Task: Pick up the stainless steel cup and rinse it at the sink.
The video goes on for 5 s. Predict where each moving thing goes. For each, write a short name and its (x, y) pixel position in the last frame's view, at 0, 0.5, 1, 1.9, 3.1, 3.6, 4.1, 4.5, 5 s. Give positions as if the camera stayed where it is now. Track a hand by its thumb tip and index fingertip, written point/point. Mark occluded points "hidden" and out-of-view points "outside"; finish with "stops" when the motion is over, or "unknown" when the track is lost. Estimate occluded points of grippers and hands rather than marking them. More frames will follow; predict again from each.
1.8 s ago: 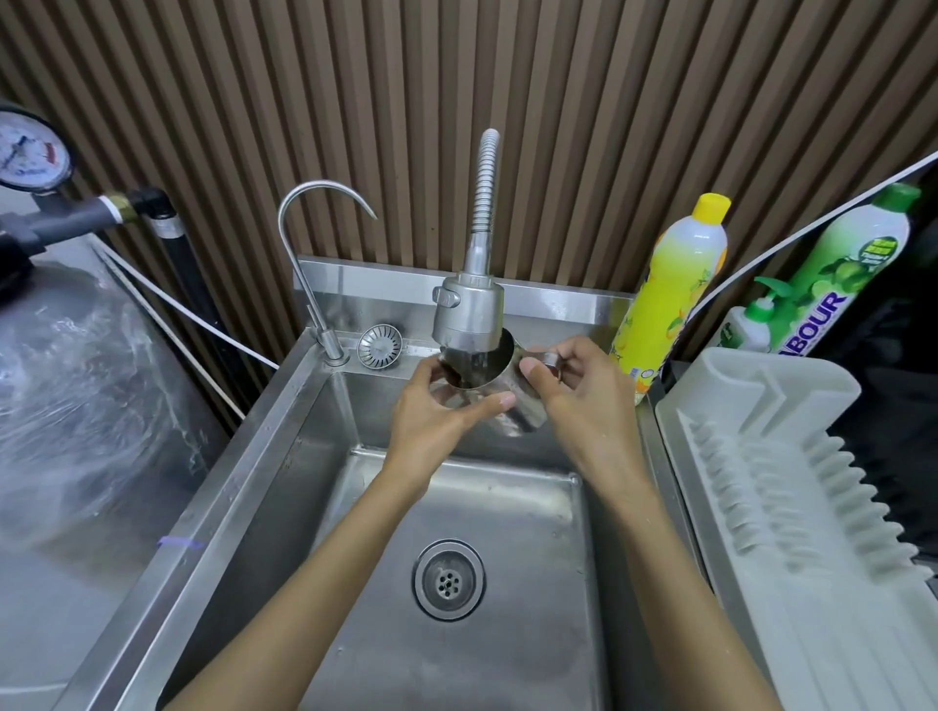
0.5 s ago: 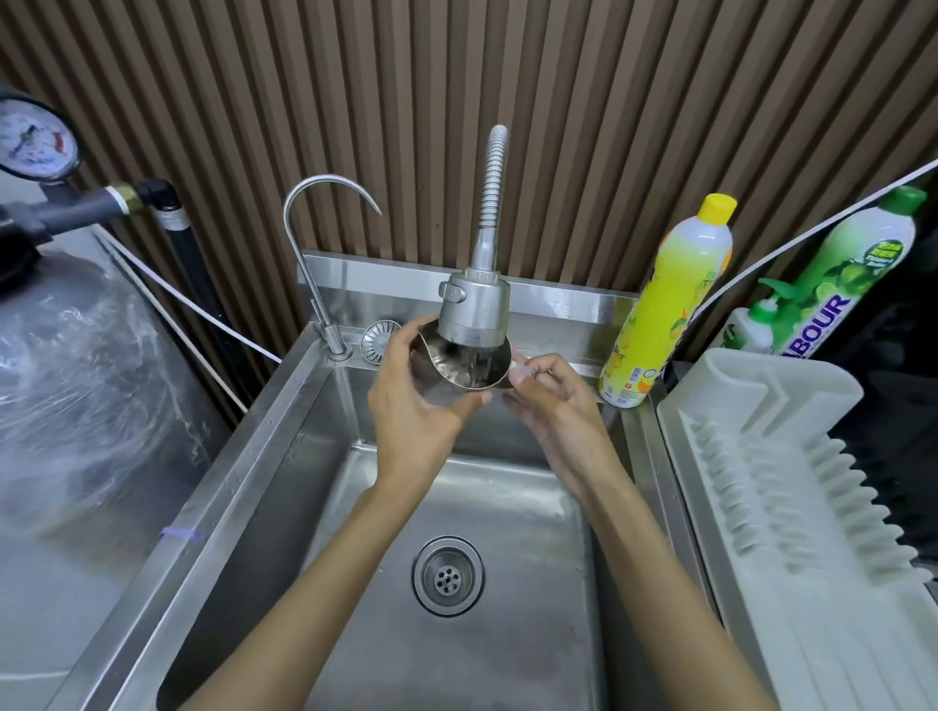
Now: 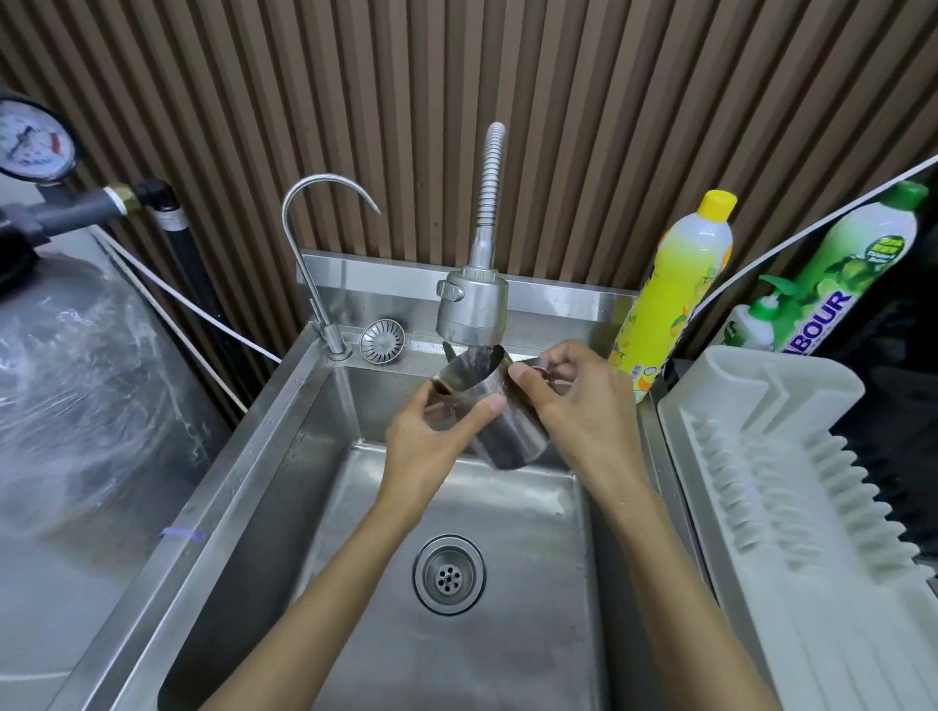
stainless steel cup: (494, 409) (464, 362) (501, 400) (493, 414) (490, 386) (454, 402) (480, 372) (451, 393) (479, 371)
left hand: (511, 402)/(479, 384) (488, 384)/(440, 299) (510, 404)/(485, 376) (512, 413)/(475, 386) (512, 412)/(478, 364) (497, 402)/(433, 346) (508, 403)/(466, 342) (498, 382)/(429, 330) (499, 402)/(466, 353)
right hand: (512, 360)/(532, 374) (502, 375)/(514, 386) (521, 350)/(543, 363) (514, 369)/(537, 387) (521, 370)/(538, 379) (501, 380)/(510, 395) (524, 370)/(542, 378) (503, 374)/(510, 392) (521, 365)/(536, 373)

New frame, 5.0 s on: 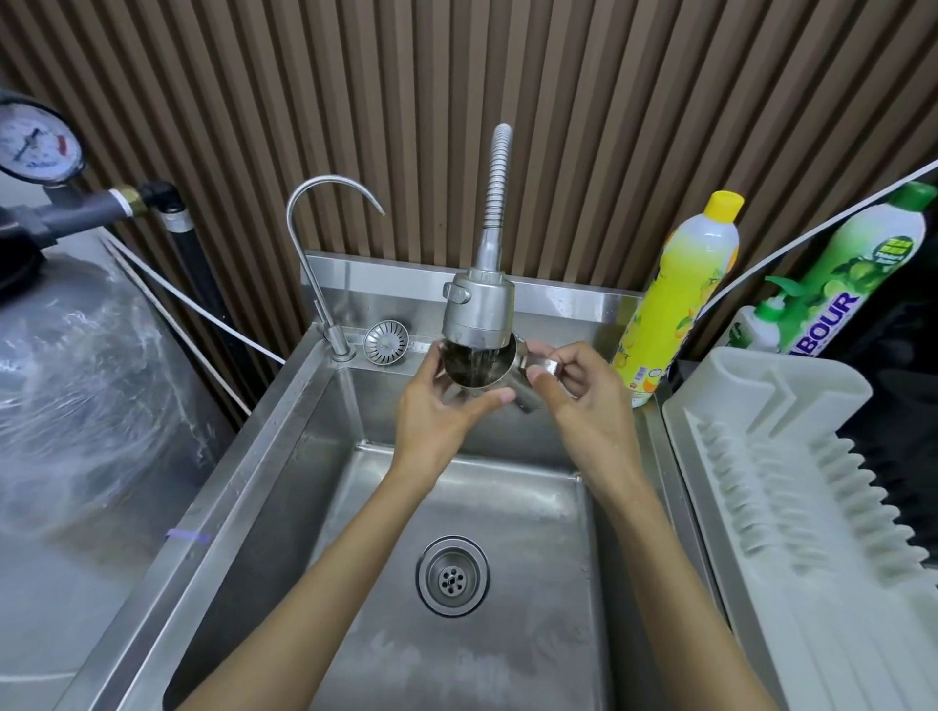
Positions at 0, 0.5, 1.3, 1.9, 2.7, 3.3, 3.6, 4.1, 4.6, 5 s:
stainless steel cup: (485, 372) (459, 401) (458, 379) (491, 365) (514, 420) (503, 388) (518, 368) (488, 380) (462, 383) (497, 394)
left hand: (505, 404)/(471, 354) (503, 386)/(436, 341) (515, 386)/(458, 332) (512, 402)/(467, 338) (520, 416)/(498, 394) (483, 450)/(482, 434) (481, 444)/(469, 417) (515, 416)/(461, 342) (501, 397)/(433, 327) (521, 409)/(474, 358)
right hand: (527, 367)/(542, 375) (506, 376)/(512, 396) (512, 370)/(515, 390) (528, 370)/(551, 377) (521, 365)/(550, 391) (493, 394)/(492, 392) (515, 403)/(493, 390) (533, 387)/(555, 393) (514, 377)/(522, 389) (522, 364)/(544, 378)

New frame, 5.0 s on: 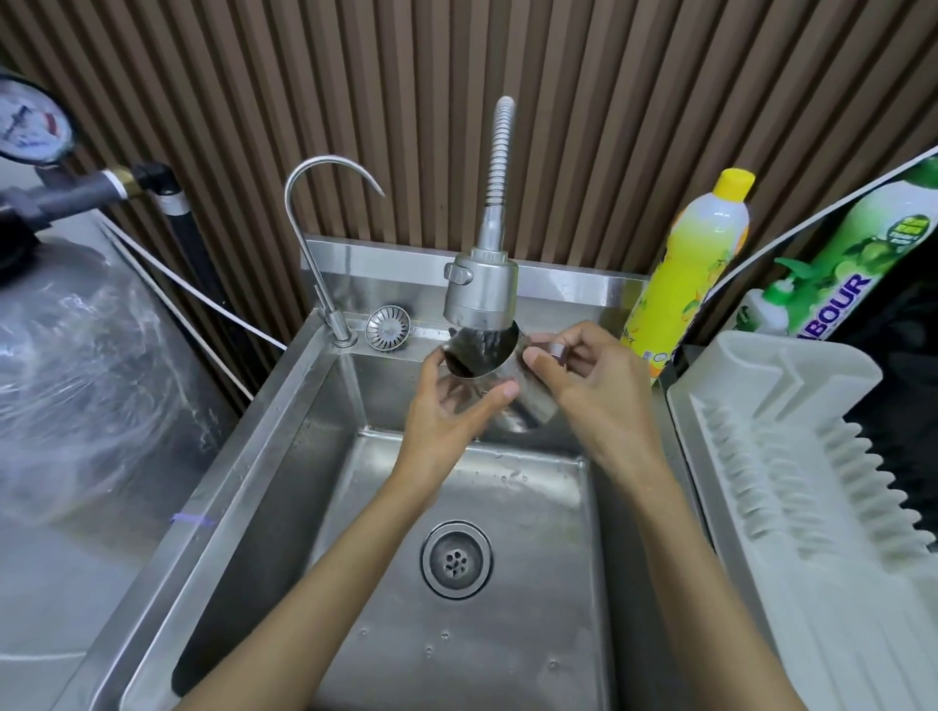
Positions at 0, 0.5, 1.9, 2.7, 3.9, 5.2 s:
stainless steel cup: (500, 378) (465, 366) (495, 361) (497, 394) (467, 343) (458, 364)
left hand: (524, 393)/(476, 341) (508, 384)/(434, 305) (515, 393)/(478, 340) (511, 388)/(486, 367) (502, 377)/(442, 314) (511, 377)/(421, 311)
right hand: (525, 347)/(547, 361) (518, 366)/(517, 379) (527, 347)/(543, 352) (520, 342)/(548, 368) (519, 353)/(515, 350) (506, 366)/(502, 377)

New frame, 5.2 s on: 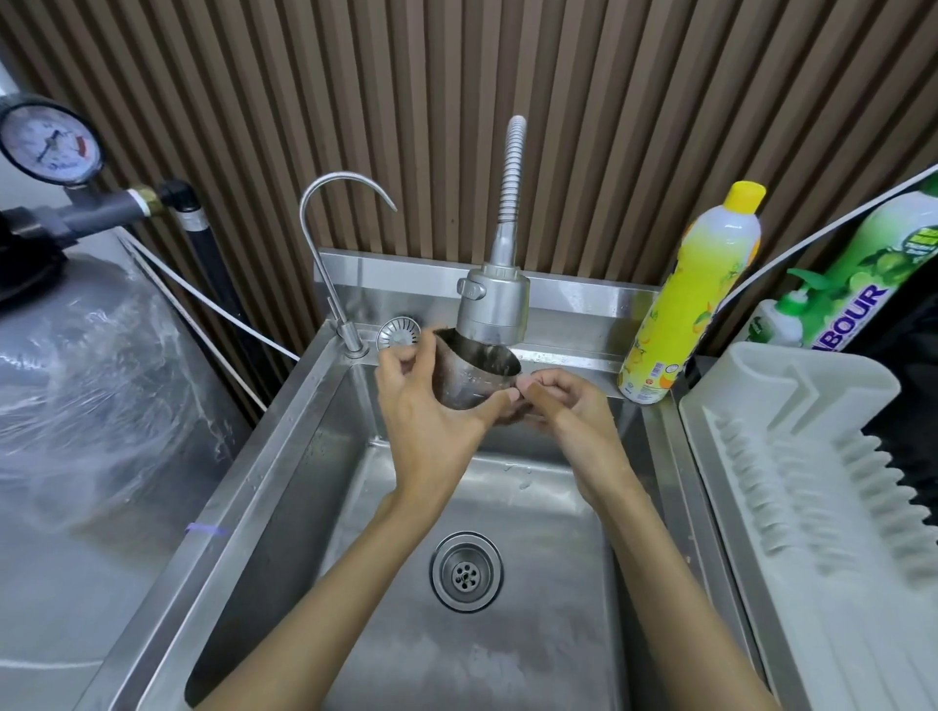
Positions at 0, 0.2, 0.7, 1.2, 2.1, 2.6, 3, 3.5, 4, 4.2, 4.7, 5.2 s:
stainless steel cup: (471, 377) (495, 418) (484, 357) (510, 414) (485, 414) (488, 356) (472, 404) (495, 366) (470, 410) (506, 433) (480, 361) (498, 434)
left hand: (523, 390)/(434, 324) (539, 395)/(482, 380) (521, 382)/(460, 306) (530, 390)/(495, 380) (523, 384)/(473, 369) (523, 390)/(465, 321) (521, 384)/(454, 362) (524, 400)/(471, 338) (524, 387)/(457, 363) (519, 401)/(498, 406) (519, 389)/(464, 319) (525, 400)/(494, 396)
right hand: (518, 379)/(514, 390) (535, 377)/(540, 396) (534, 373)/(537, 376) (542, 362)/(552, 380) (525, 367)/(534, 387) (536, 368)/(546, 373) (523, 370)/(521, 386) (542, 370)/(545, 374) (515, 381)/(514, 399) (523, 372)/(539, 402) (529, 378)/(533, 385) (525, 375)/(545, 406)

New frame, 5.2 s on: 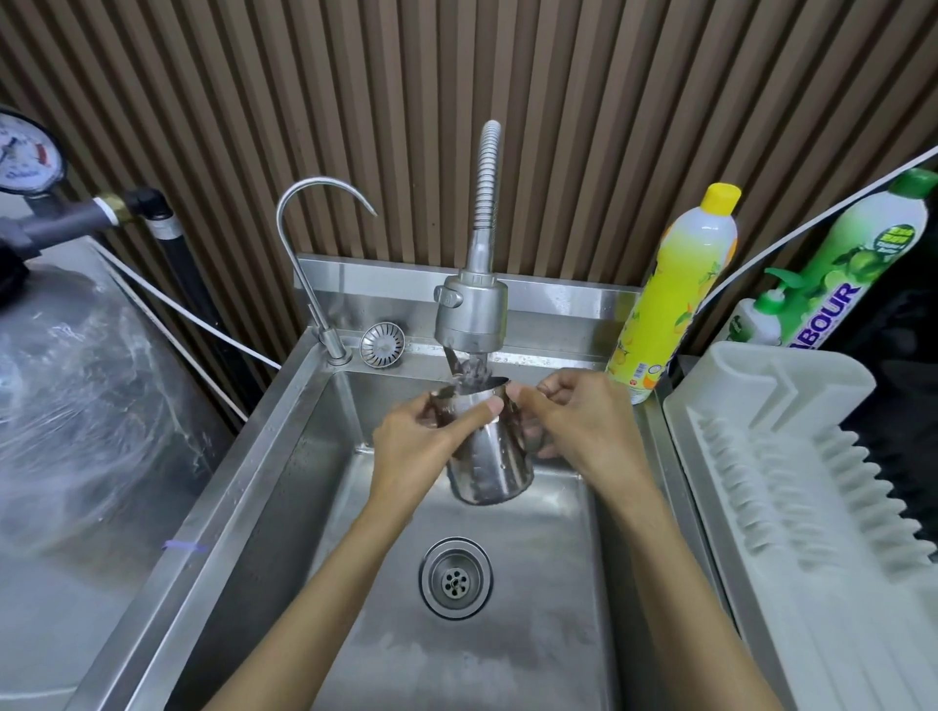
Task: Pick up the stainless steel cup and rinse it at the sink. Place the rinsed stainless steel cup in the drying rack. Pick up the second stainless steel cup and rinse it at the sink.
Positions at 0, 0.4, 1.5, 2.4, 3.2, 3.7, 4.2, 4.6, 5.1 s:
stainless steel cup: (481, 441) (476, 370) (499, 428) (878, 444) (821, 468) stops
left hand: (507, 406)/(477, 402) (506, 406)/(455, 345) (514, 447)/(496, 388) (860, 425)/(865, 389) (816, 467)/(819, 423) outside outside outside outside
right hand: (506, 381)/(527, 412) (524, 380)/(534, 386) (528, 434)/(516, 450) (852, 478)/(924, 414) (812, 500)/(845, 445) outside outside outside outside

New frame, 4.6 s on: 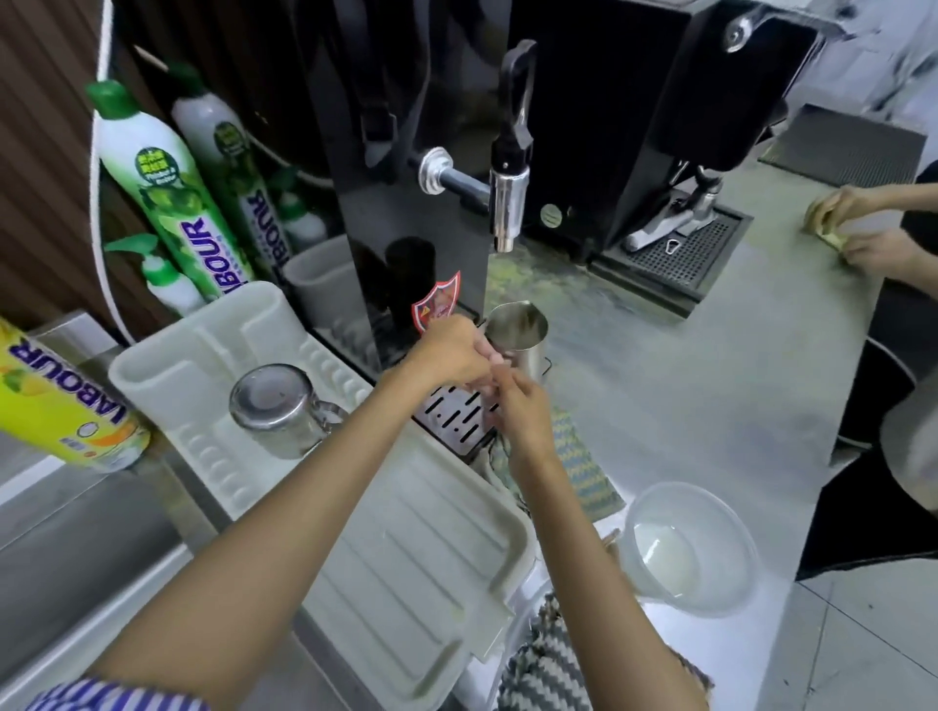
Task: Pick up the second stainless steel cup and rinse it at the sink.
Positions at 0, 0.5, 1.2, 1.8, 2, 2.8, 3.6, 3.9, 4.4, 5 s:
stainless steel cup: (516, 342) (441, 352) outside outside outside outside outside outside outside outside
left hand: (483, 375)/(491, 369) (441, 390)/(398, 303) outside outside outside outside outside outside outside outside
right hand: (490, 357)/(470, 384) (460, 380)/(438, 406) outside outside outside outside outside outside outside outside

